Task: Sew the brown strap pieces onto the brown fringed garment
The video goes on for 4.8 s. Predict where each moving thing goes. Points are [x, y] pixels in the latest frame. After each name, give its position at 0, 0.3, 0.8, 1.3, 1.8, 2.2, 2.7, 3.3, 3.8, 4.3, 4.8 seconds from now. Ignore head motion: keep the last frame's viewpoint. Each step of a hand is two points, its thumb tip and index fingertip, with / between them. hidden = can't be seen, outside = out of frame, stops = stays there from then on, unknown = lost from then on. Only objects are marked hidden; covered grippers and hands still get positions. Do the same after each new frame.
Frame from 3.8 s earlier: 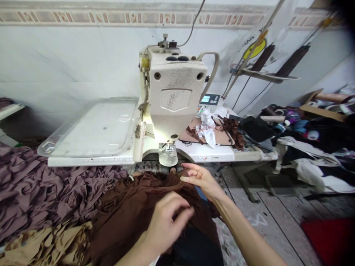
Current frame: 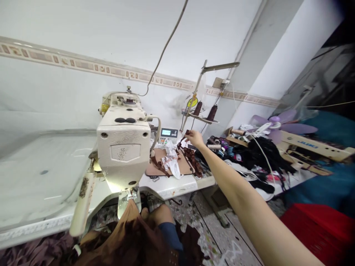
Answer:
brown fringed garment: [133, 236] [133, 236] [133, 236] [133, 236] [133, 236] outside outside outside outside outside outside
brown strap piece: [184, 138] [189, 136] [188, 141] [174, 243] outside outside outside [129, 236] [132, 230] [124, 228] [136, 230]
right hand: [183, 135]/[185, 135] [189, 129]/[190, 134] [191, 133]/[189, 138] [176, 221]/[176, 219] [143, 259]/[145, 256] [143, 262]/outside [135, 245]/[139, 252] [142, 209]/[142, 217] [141, 216]/[138, 228] [147, 219]/[147, 228] [135, 233]/[142, 218]

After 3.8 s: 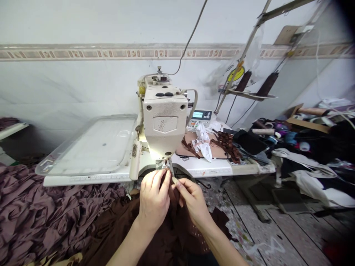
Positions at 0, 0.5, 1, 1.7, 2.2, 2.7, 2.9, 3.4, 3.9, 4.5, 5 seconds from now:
brown fringed garment: [172, 225] [167, 219] [165, 222] [168, 227] [173, 223] [165, 223] [159, 220] [156, 224] [158, 243] [169, 229] [173, 212]
brown strap piece: [171, 183] [165, 181] [175, 182] [178, 163] [177, 154] [175, 166] [179, 173] [179, 173] hidden hidden hidden
left hand: [164, 184]/[170, 172] [157, 190]/[157, 178] [162, 187]/[160, 195] [165, 191]/[167, 181] [174, 190]/[172, 174] [154, 196]/[160, 182] [141, 208]/[146, 203] [120, 207]/[111, 209] [161, 215]/[164, 221] [168, 195]/[172, 179] [165, 192]/[169, 176]
right hand: [175, 181]/[172, 189] [180, 185]/[179, 192] [170, 191]/[175, 183] [170, 160]/[170, 162] [168, 155]/[166, 153] [176, 165]/[172, 167] [177, 196]/[176, 193] [195, 199]/[202, 202] [169, 212]/[168, 205] [168, 169]/[171, 170] [183, 172]/[181, 176]

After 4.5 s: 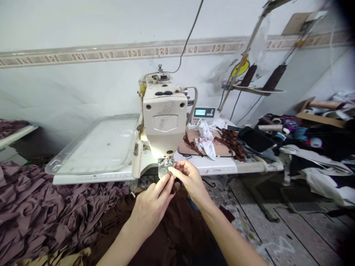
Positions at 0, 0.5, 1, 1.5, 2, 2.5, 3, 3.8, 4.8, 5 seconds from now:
brown fringed garment: [172, 225] [176, 210] [164, 201] [164, 201] [164, 201] [168, 224] [170, 230] [172, 225] [178, 223] [174, 223]
brown strap piece: hidden [190, 142] [195, 145] [201, 144] [196, 217] [181, 225] [174, 199] [174, 185] [174, 181] [170, 182]
right hand: [170, 167]/[173, 168] [186, 170]/[184, 175] [192, 148]/[197, 150] [208, 143]/[206, 138] [192, 205]/[194, 207] [177, 218]/[181, 227] [172, 177]/[174, 182] [178, 183]/[177, 190] [180, 175]/[180, 184] [184, 182]/[183, 190]

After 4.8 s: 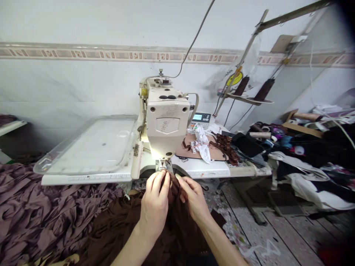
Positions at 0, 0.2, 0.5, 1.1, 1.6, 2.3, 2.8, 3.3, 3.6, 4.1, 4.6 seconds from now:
brown fringed garment: [174, 225] [170, 225] [161, 226] [171, 230] [169, 221] [174, 220] [159, 222] [155, 225] [161, 233] [166, 228] [175, 227]
brown strap piece: [172, 183] [169, 183] [170, 184] [176, 188] [177, 167] [176, 156] [178, 174] [179, 179] hidden hidden hidden
left hand: [162, 187]/[172, 174] [156, 188]/[162, 177] [158, 182]/[157, 185] [173, 212]/[169, 186] [159, 189]/[162, 183] [170, 188]/[171, 173] [144, 205]/[146, 204] [129, 189]/[128, 187] [153, 203]/[158, 193] [181, 233]/[180, 237] [170, 201]/[176, 191]
right hand: [178, 178]/[177, 186] [182, 184]/[180, 192] [175, 190]/[176, 200] [180, 182]/[180, 182] [171, 163]/[171, 164] [169, 156]/[166, 156] [179, 171]/[178, 182] [176, 208]/[190, 209] [184, 204]/[186, 209] [168, 212]/[175, 220] [172, 176]/[167, 178]

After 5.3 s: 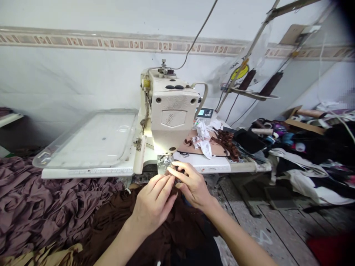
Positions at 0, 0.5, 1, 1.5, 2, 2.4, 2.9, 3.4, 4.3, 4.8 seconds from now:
brown fringed garment: [177, 222] [176, 226] [177, 220] [177, 221] [163, 211] [168, 221] [170, 225] [161, 217] [165, 218] [177, 222]
brown strap piece: hidden hidden hidden hidden [181, 176] [194, 184] hidden hidden hidden hidden
left hand: [172, 194]/[176, 179] [173, 190]/[177, 179] [176, 184]/[175, 170] [177, 180]/[174, 167] [150, 190]/[154, 179] [156, 208]/[159, 203] [165, 214]/[169, 212] [183, 249]/[184, 237] [157, 199]/[167, 211] [172, 198]/[178, 206]
right hand: [176, 184]/[167, 169] [176, 179]/[167, 168] [178, 178]/[176, 186] [180, 173]/[176, 182] [150, 234]/[161, 232] [213, 205]/[207, 204] [193, 208]/[194, 215] [192, 193]/[190, 190] [171, 239]/[164, 247] [192, 207]/[189, 208]

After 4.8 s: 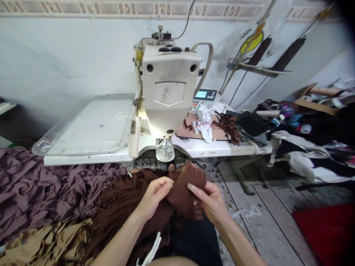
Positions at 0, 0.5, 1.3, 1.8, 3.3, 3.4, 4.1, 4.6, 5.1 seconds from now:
brown fringed garment: [175, 201] [178, 201] [171, 212] [167, 213] [169, 210] [168, 209] [175, 201] [174, 197] [170, 192]
left hand: [169, 180]/[176, 187] [175, 187]/[174, 189] [176, 191]/[176, 196] [171, 189]/[176, 184] [171, 184]/[172, 190] [168, 176]/[169, 181] [174, 173]/[172, 159] [175, 165]/[171, 150] [162, 165]/[166, 154]
right hand: [189, 188]/[187, 188] [195, 193]/[191, 186] [171, 182]/[176, 189] [172, 187]/[166, 182] [169, 177]/[174, 183] [166, 168]/[170, 175] [175, 151]/[173, 155] [175, 158]/[170, 163] [179, 159]/[177, 166]

